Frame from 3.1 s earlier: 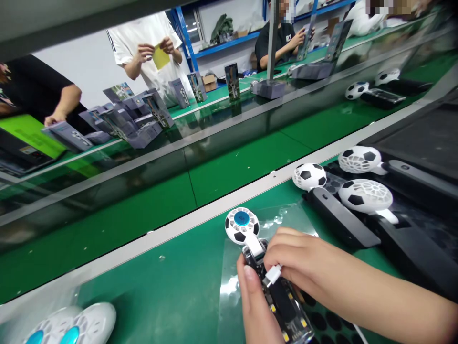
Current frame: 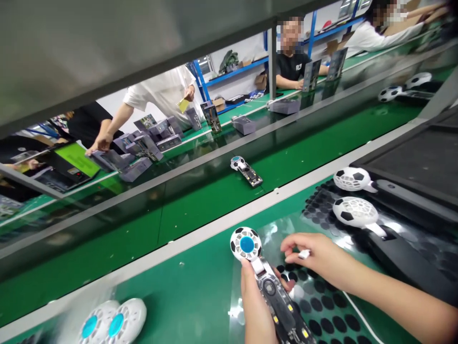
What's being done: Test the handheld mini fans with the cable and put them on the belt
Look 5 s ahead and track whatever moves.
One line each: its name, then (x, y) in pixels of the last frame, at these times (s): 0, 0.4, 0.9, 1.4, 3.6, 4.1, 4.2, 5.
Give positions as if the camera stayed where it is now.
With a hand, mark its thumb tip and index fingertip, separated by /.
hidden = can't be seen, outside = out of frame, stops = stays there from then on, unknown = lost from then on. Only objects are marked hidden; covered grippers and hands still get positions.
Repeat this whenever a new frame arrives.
white USB cable: (305, 254) (291, 259) (311, 243) (286, 282) hidden (306, 255) (294, 262) (284, 273)
soccer-ball mini fan with black handle: hidden (270, 285) (270, 285) (270, 286) (255, 166) (267, 169) stops
soccer-ball mini fan with black handle: (390, 244) (390, 244) (390, 244) (390, 244) hidden (262, 283) (269, 286) (278, 297)
right hand: (288, 255)/(284, 256) (298, 257)/(273, 244) (288, 255)/(286, 253) (283, 289)/(273, 286) unknown

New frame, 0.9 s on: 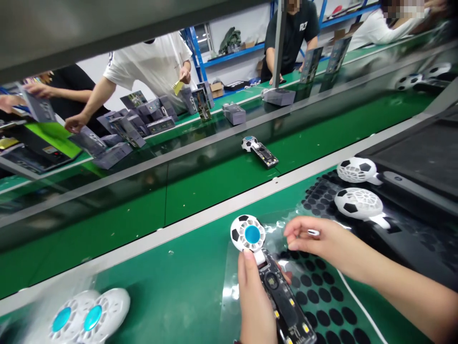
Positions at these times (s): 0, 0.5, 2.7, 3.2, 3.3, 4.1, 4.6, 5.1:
white USB cable: (313, 233) (285, 272) hidden (305, 245) (291, 252) (284, 264) (273, 269) (273, 272)
soccer-ball mini fan with black handle: (268, 276) (269, 278) (258, 147) (278, 146) stops
soccer-ball mini fan with black handle: (392, 234) (392, 234) hidden (260, 275) (267, 277) (274, 286) (277, 286) (277, 290)
left hand: (244, 244)/(254, 241) (247, 246)/(254, 242) (272, 160)/(267, 163) (241, 244)/(268, 252) (250, 252)/(266, 252) (256, 258)/(257, 249) (261, 256)/(264, 247) (260, 255)/(268, 253)
right hand: (288, 245)/(285, 243) (281, 279)/(271, 276) unknown

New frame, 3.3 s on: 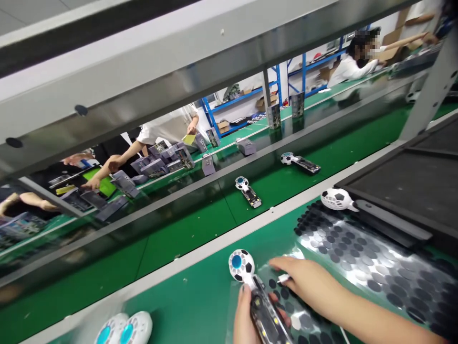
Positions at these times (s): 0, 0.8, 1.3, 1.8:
white USB cable: (284, 278) (271, 286) (266, 293) (266, 296)
soccer-ball mini fan with black handle: (258, 298) (268, 310) (268, 308) (269, 312)
left hand: (246, 276)/(261, 278) (253, 283)/(257, 277) (256, 281)/(262, 274) (257, 281)/(266, 281)
right hand: (293, 279)/(272, 270) (272, 296)/(263, 295) (275, 295)/(260, 292) (275, 297)/(261, 292)

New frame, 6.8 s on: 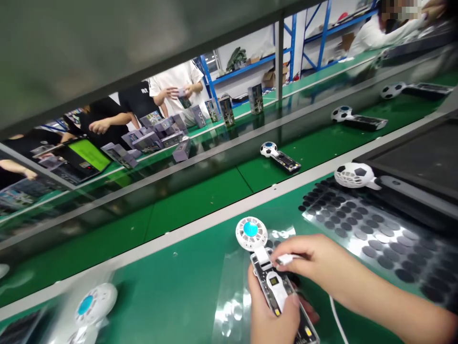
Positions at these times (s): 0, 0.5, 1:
white USB cable: (286, 259) (280, 284) (284, 286)
right hand: (280, 265)/(276, 269) (283, 273)/(267, 284) (291, 274)/(271, 280)

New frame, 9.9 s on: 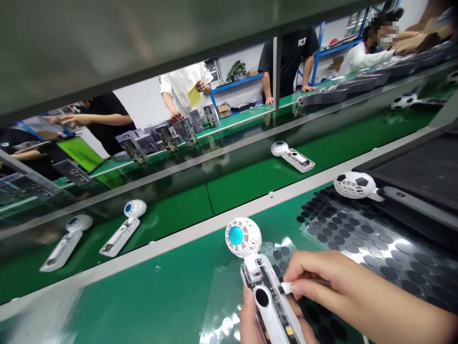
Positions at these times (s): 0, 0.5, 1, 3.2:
white USB cable: (287, 288) (294, 264) (280, 248) (281, 284)
white mini fan with blue center: hidden hidden (210, 188) (247, 171)
white mini fan with blue center: (124, 229) (124, 229) (124, 229) (264, 276)
right hand: (290, 282)/(296, 300) (311, 247)/(315, 266) (295, 252)/(272, 252) (278, 280)/(271, 292)

